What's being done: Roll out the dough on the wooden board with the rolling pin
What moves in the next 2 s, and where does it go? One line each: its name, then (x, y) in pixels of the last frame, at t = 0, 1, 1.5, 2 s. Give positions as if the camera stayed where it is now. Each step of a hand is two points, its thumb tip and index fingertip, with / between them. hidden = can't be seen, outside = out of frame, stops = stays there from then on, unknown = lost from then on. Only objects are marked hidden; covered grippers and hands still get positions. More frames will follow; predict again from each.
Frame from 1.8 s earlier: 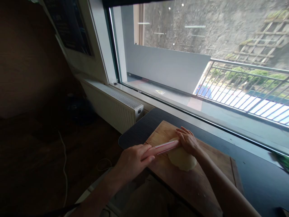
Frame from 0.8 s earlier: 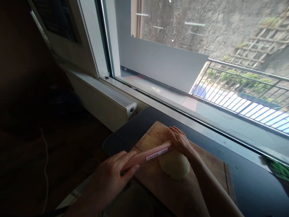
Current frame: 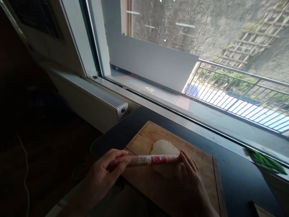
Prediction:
wooden rolling pin with red and white label: (147, 160) (151, 167) (148, 169) (149, 163)
left hand: (127, 160)/(128, 153) (130, 149)/(132, 149) (131, 144)/(132, 148) (134, 140)/(134, 144)
right hand: (181, 163)/(179, 149) (175, 172)/(173, 156) (167, 182)/(169, 161) (167, 173)/(168, 156)

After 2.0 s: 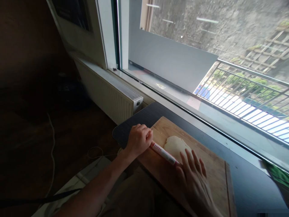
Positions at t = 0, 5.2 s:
wooden rolling pin with red and white label: (163, 154) (177, 165)
right hand: (180, 166)/(182, 151) (165, 129)/(164, 125)

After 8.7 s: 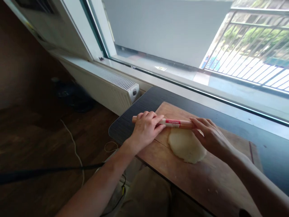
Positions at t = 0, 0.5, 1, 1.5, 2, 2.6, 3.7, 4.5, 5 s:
wooden rolling pin with red and white label: (168, 122) (194, 127) (212, 128) (201, 123) (204, 130) (209, 142) (212, 151) (211, 150) (204, 151)
left hand: (164, 126)/(165, 118) (187, 113)/(184, 114) unknown
right hand: (196, 131)/(191, 120) (225, 157)/(216, 140) (226, 162)/(225, 142) (230, 159)/(227, 141) (235, 162)/(227, 146) (229, 170)/(220, 159) (238, 204)/(236, 172) (237, 200)/(233, 170) (239, 185)/(227, 162)

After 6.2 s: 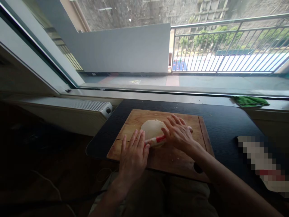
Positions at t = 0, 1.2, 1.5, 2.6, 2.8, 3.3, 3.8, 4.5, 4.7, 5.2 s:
wooden rolling pin with red and white label: (159, 139) (155, 148) (156, 131) (150, 124) (153, 131) (149, 125) (146, 122) (144, 122) (146, 125) (147, 124)
left hand: (148, 149)/(147, 134) (142, 145)/(140, 132) (142, 117)/(140, 112) (138, 116)/(138, 114) (145, 135)/(145, 125) (143, 130)/(141, 122) (140, 125)/(138, 121) (134, 132)/(134, 123) (134, 134)/(133, 124) (135, 128)/(135, 121)
right hand: (165, 130)/(165, 125) (155, 151)/(153, 137) (155, 120)/(156, 112) (146, 110)/(147, 109) (153, 128)/(151, 120) (146, 116)/(147, 115) (140, 111)/(143, 111) (141, 112)/(144, 113) (144, 116)/(145, 116) (148, 121)/(149, 115)

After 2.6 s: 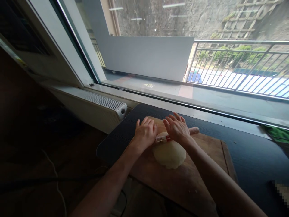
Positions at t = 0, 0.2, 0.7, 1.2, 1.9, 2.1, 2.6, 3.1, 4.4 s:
wooden rolling pin with red and white label: (168, 137) (172, 147) (167, 138) (163, 134) (162, 134) (163, 137) (165, 137) (168, 135) (184, 136)
left hand: (157, 126)/(156, 123) (163, 150)/(164, 138) (161, 144)/(160, 133) (158, 137)/(156, 131) (150, 143)/(151, 133) (150, 145)/(151, 134) (152, 139)/(153, 130) (162, 128)/(161, 124) (187, 126)/(183, 124)
right hand: (166, 122)/(166, 120) (172, 144)/(170, 134) (165, 128)/(165, 126) (159, 120)/(160, 120) (160, 122)/(161, 122) (163, 128)/(162, 127) (167, 134)/(167, 127) (180, 147)/(179, 135) (209, 169)/(202, 149)

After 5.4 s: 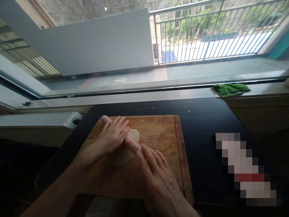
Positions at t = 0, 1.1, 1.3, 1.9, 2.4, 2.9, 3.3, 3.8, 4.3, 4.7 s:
wooden rolling pin with red and white label: (128, 140) (123, 140) (126, 137) (121, 140) (112, 147) (119, 138) (111, 145) (100, 151) (98, 155) (99, 146)
left hand: (129, 127)/(131, 122) (125, 134)/(130, 125) (132, 129)/(134, 122) (126, 136)/(129, 126) (114, 142)/(123, 134) (124, 120)/(127, 117) (107, 132)/(113, 128) (99, 145)/(103, 134) (95, 157)/(102, 145) (97, 152)/(98, 139)
right hand: (148, 176)/(140, 151) (157, 168)/(153, 151) (157, 168)/(153, 151) (158, 170)/(152, 153) (130, 172)/(122, 155) (125, 152)/(126, 143) (121, 152)/(121, 140) (117, 163)/(119, 144) (121, 162)/(123, 143) (113, 124)/(122, 121)

